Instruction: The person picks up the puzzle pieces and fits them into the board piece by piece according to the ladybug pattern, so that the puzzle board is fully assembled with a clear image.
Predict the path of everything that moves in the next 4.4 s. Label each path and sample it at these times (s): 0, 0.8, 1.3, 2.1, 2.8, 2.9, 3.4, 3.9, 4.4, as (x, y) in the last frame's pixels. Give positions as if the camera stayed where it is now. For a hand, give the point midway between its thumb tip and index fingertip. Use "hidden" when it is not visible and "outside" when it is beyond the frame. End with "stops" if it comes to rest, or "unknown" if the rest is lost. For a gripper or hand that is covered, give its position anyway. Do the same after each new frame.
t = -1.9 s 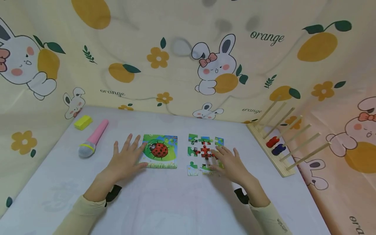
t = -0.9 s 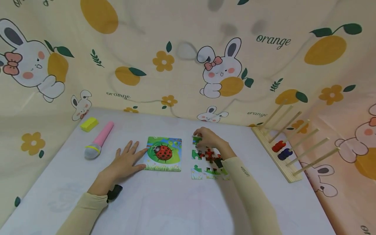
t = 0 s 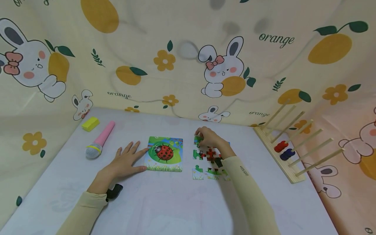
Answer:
green corner puzzle piece: (199, 140) (199, 139) (187, 139) (153, 141) stops
right hand: (200, 140) (200, 140) (189, 136) (159, 142) (157, 144) (157, 144) (159, 144) (157, 145) (159, 143)

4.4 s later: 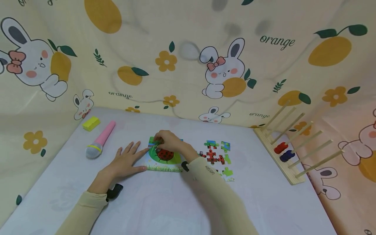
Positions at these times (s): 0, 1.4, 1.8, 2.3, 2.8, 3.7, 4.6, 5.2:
blue-green edge puzzle piece: (211, 144) (211, 142) (211, 142) (210, 142) (186, 142) (165, 140) stops
right hand: (160, 144) (215, 143) (215, 144) (214, 141) (189, 139) (169, 141) (166, 143) (165, 144)

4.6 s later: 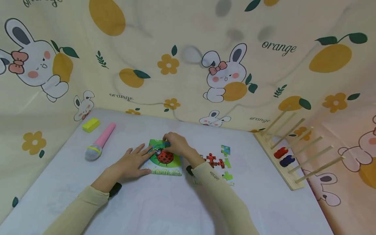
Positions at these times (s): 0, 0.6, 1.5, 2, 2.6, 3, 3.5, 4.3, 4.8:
right hand: (166, 146) (165, 146) (165, 147) (166, 145) (164, 158) unknown

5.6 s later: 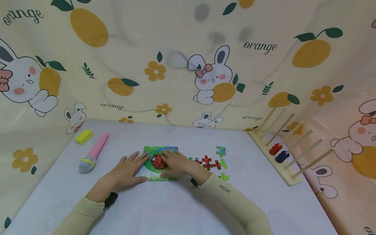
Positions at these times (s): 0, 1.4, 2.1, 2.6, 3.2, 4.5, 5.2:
blue corner puzzle piece: (221, 151) (221, 149) (220, 149) (221, 149) (192, 147) (169, 151) (169, 150)
right hand: (164, 165) (223, 148) (221, 150) (221, 150) (194, 146) (170, 153) (170, 153)

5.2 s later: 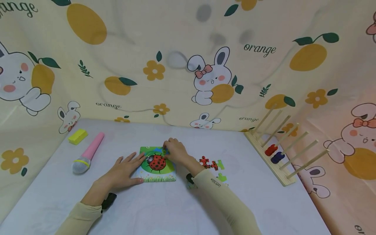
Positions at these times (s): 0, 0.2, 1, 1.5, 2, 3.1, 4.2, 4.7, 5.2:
right hand: (167, 153) (167, 153) (167, 154) (168, 154) (169, 153) (187, 153) (194, 161) stops

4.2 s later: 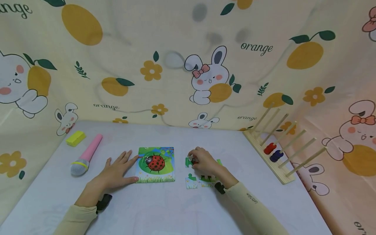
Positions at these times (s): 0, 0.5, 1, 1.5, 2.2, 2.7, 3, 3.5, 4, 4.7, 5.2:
ladybug head puzzle piece: (190, 161) (190, 161) (191, 160) (189, 161) (187, 160) (157, 159) (146, 160) (145, 162) stops
right hand: (193, 161) (193, 162) (194, 162) (192, 161) (189, 160) (161, 158) (151, 159) (148, 161) stops

